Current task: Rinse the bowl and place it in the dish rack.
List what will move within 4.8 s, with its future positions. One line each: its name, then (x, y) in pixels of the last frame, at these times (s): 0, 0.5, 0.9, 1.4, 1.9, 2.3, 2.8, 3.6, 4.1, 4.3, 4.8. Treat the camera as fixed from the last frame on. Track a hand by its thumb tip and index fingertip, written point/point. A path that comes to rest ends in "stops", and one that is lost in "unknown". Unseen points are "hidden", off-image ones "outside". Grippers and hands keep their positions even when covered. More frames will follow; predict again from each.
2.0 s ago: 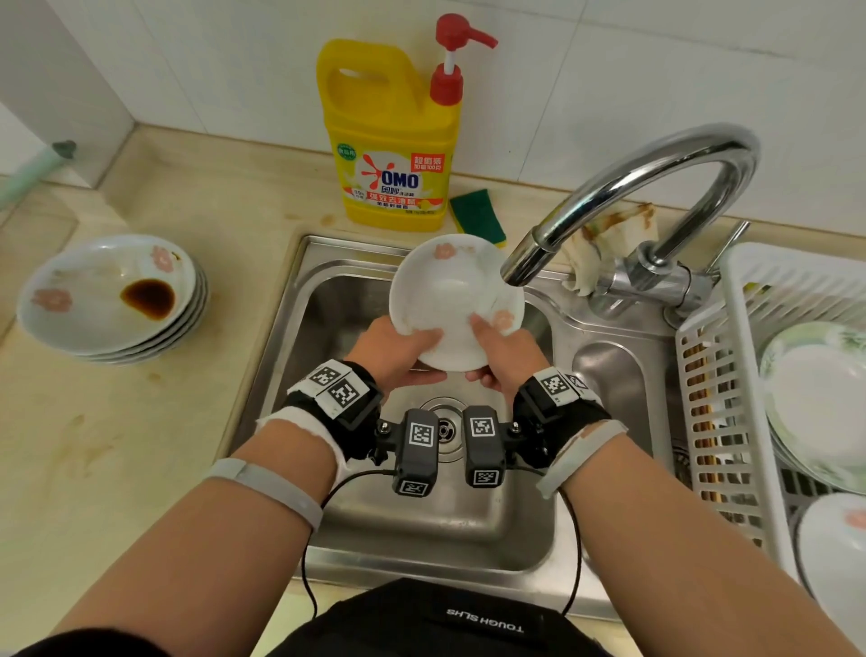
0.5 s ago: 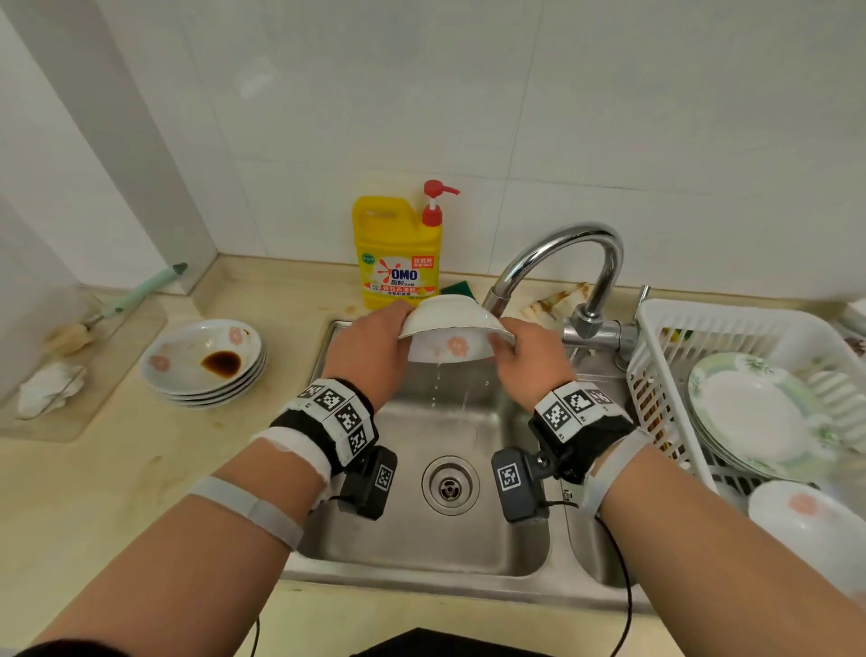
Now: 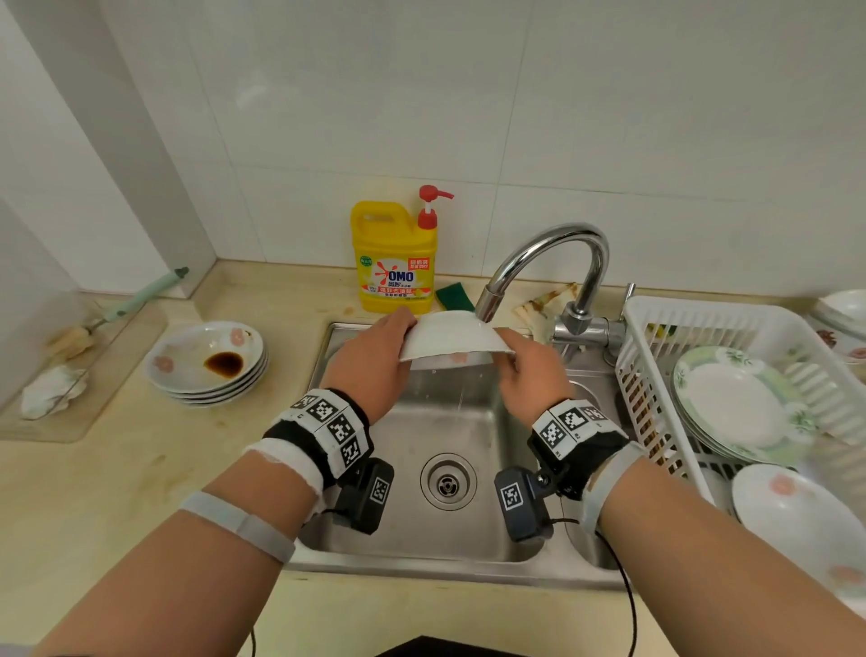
white bowl with pink flowers: (453, 340) (481, 358) (637, 372) (756, 473) (742, 503) (756, 508) (766, 511) stops
white bowl with pink flowers: (204, 356) (204, 356) (204, 356) (204, 356) (204, 356) (204, 356) (204, 356) (213, 359) (211, 356) (206, 351) (319, 324)
left hand: (411, 353)/(417, 335) (448, 371)/(454, 355) (637, 382)/(628, 374) (723, 496)/(684, 410) (729, 500)/(683, 416) (726, 499)/(679, 417) (544, 422)/(539, 413) (171, 364)/(143, 365) (157, 362)/(136, 347) (151, 356)/(136, 332) (270, 325)/(264, 309)
right hand: (497, 353)/(483, 332) (534, 362)/(519, 344) (724, 367)/(711, 363) outside/(863, 504) (845, 517)/(851, 535) outside (662, 404)/(646, 409) (310, 372)/(317, 377) (303, 380)/(308, 390) (315, 382)/(316, 392) (406, 380)/(404, 390)

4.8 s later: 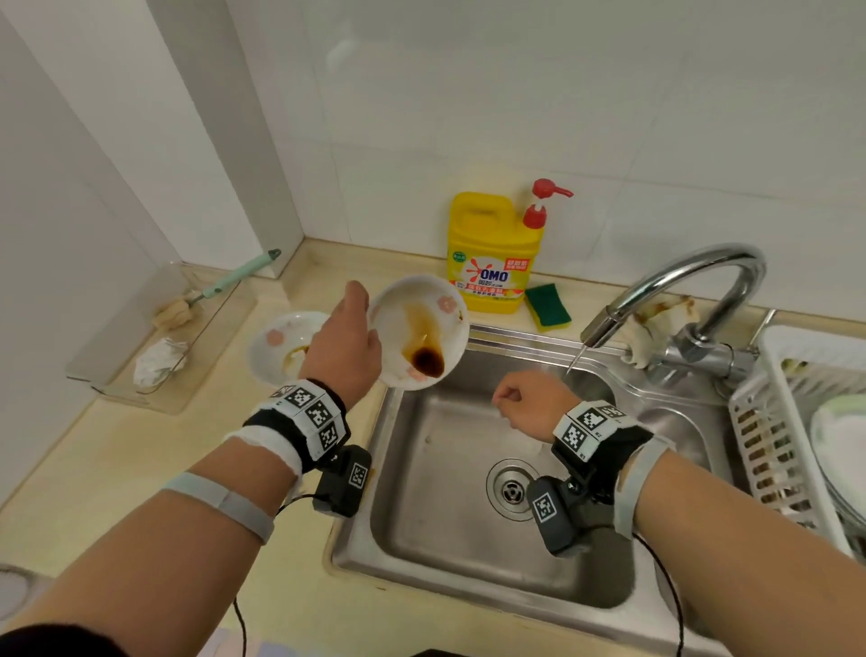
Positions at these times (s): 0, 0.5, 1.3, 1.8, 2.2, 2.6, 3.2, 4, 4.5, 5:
white bowl with pink flowers: (417, 331) (533, 363) (521, 358) (538, 359) (537, 358) (540, 352) (550, 360) (542, 345) stops
left hand: (370, 330)/(366, 314) (465, 355)/(473, 341) (470, 363)/(467, 343) (491, 365)/(492, 346) (491, 363)/(492, 344) (493, 349)/(493, 331) (511, 345)/(513, 330) (523, 388)/(522, 381) (514, 388)/(517, 375) (506, 383)/(511, 370)
right hand: (502, 399)/(497, 408) (594, 421)/(586, 428) (572, 389)/(567, 392) (564, 367)/(566, 385) (564, 381)/(567, 388) (565, 376)/(562, 381) (558, 362)/(561, 380) (539, 377)/(540, 392) (562, 332)/(560, 382) (541, 382)/(549, 387)

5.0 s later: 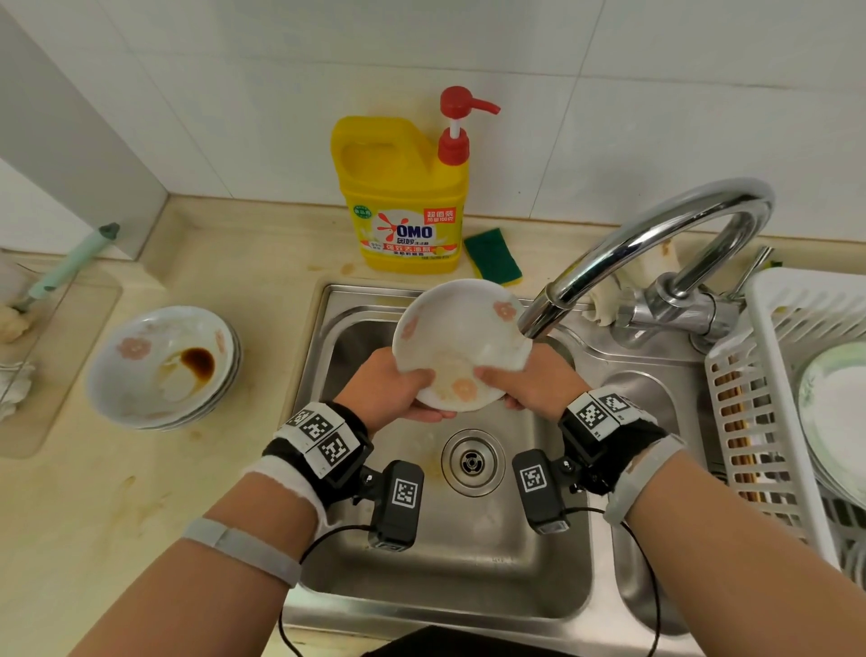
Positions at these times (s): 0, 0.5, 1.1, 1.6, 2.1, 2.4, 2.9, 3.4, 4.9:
white bowl with pink flowers: (461, 344) (461, 348) (458, 347) (462, 348) (458, 345) (468, 352) (458, 342) (461, 347) (473, 369)
left hand: (430, 380)/(438, 359) (421, 369)/(429, 350) (449, 384)/(452, 369) (441, 381)/(441, 374) (453, 385)/(453, 365) (456, 391)/(449, 364) (458, 374)/(454, 365) (453, 389)/(448, 368) (441, 391)/(447, 384)
right hand: (476, 370)/(487, 374) (487, 348)/(490, 364) (475, 371)/(478, 388) (492, 339)/(498, 379) (467, 369)/(475, 382) (495, 320)/(497, 369) (460, 375)/(464, 375) (491, 322)/(491, 355) (489, 331)/(507, 367)

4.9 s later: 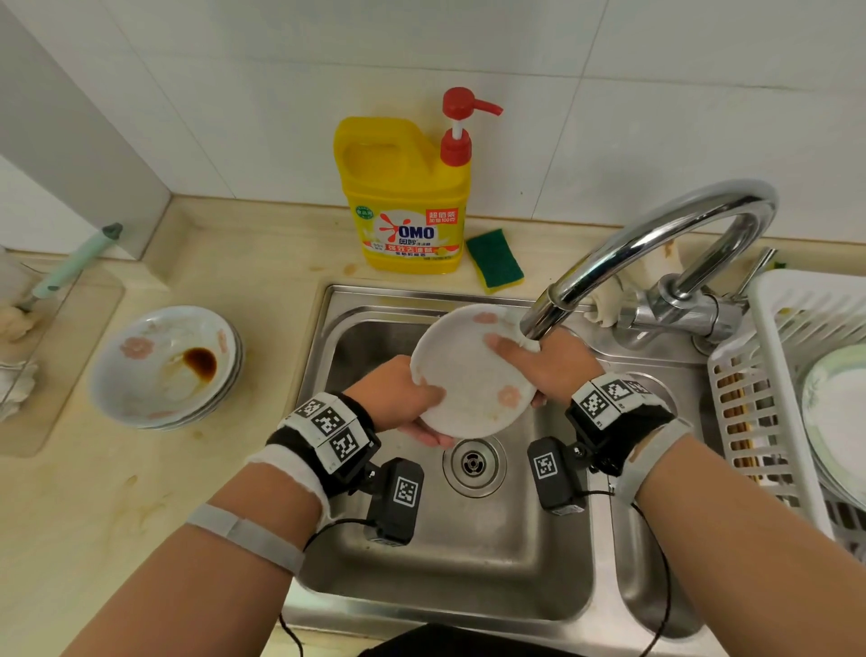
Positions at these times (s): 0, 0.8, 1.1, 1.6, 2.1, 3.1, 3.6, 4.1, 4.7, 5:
white bowl with pink flowers: (475, 370) (473, 350) (477, 367) (473, 360) (467, 334) (479, 329) (477, 331) (480, 331) (486, 346) (479, 349)
left hand: (443, 392)/(449, 385) (455, 390)/(461, 370) (444, 395)/(452, 380) (441, 381)/(438, 377) (459, 373)/(467, 370) (469, 370)/(470, 375) (456, 370)/(456, 363) (460, 367)/(462, 358) (454, 379)/(459, 369) (448, 376)/(450, 362)
right hand: (490, 333)/(509, 368) (468, 374)/(477, 384) (484, 356)/(498, 373) (492, 332)/(504, 361) (470, 361)/(471, 369) (487, 351)/(492, 370) (500, 314)/(509, 347) (487, 351)/(496, 369) (502, 326)/(513, 373) (491, 355)/(501, 375)

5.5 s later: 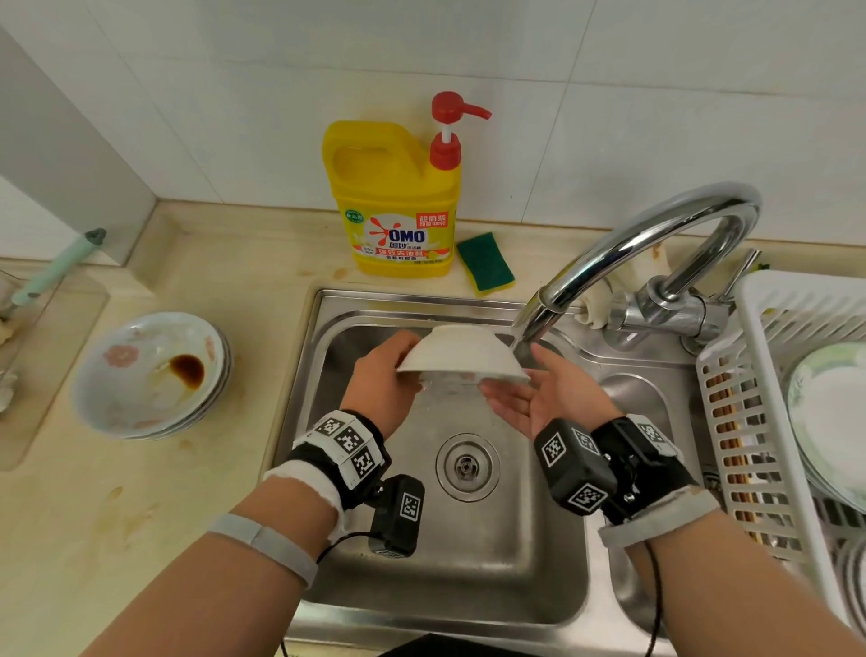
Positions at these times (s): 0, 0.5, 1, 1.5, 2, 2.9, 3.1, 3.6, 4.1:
white bowl with pink flowers: (463, 356) (478, 381) (480, 380) (485, 382) (482, 379) (481, 369) (486, 375) (485, 380) (473, 388)
left hand: (418, 375)/(429, 355) (428, 404)/(442, 342) (441, 361)/(452, 337) (451, 367)/(458, 341) (448, 362)/(457, 336) (450, 355)/(458, 327) (456, 360)/(461, 334) (452, 369)/(456, 348) (457, 368)/(468, 366)
right hand: (521, 353)/(499, 373) (512, 354)/(503, 355) (492, 372)/(506, 341) (485, 336)/(516, 329) (474, 380)/(507, 336) (472, 358)/(517, 325) (486, 333)/(519, 323) (498, 357)/(515, 334) (498, 326)/(493, 332)

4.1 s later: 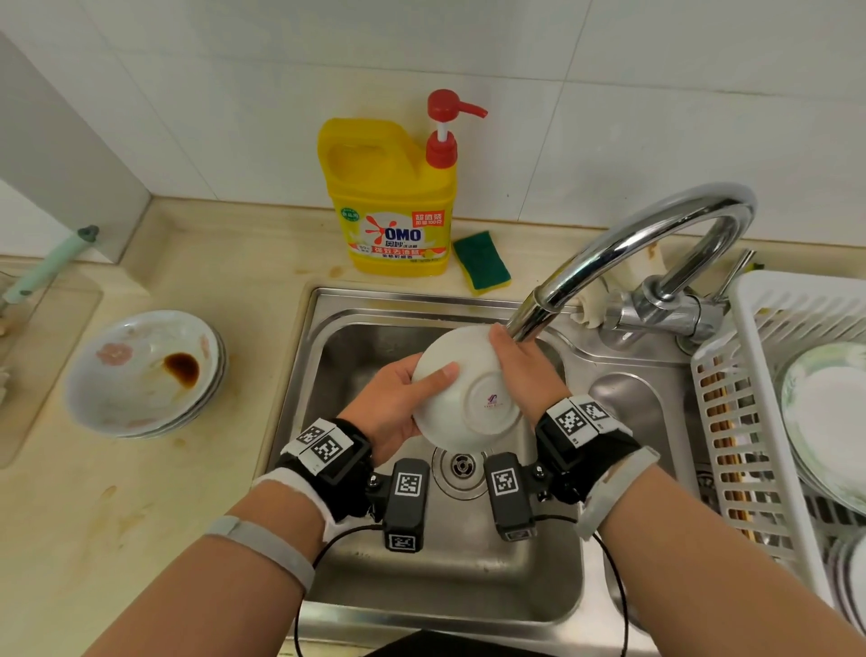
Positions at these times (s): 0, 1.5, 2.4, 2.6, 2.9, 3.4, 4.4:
white bowl with pink flowers: (468, 387) (461, 392) (461, 378) (464, 387) (462, 386) (456, 391) (457, 374)
left hand: (453, 367)/(464, 365) (455, 367)/(467, 370) (449, 369)/(461, 364) (458, 365)/(464, 355) (447, 361)/(462, 360) (454, 358)/(461, 356) (435, 358)/(448, 346)
right hand: (494, 325)/(489, 331) (490, 324)/(487, 349) (496, 308)/(489, 342) (492, 311)/(488, 343) (487, 313)/(486, 336) (481, 315)/(475, 340) (494, 330)/(480, 358)

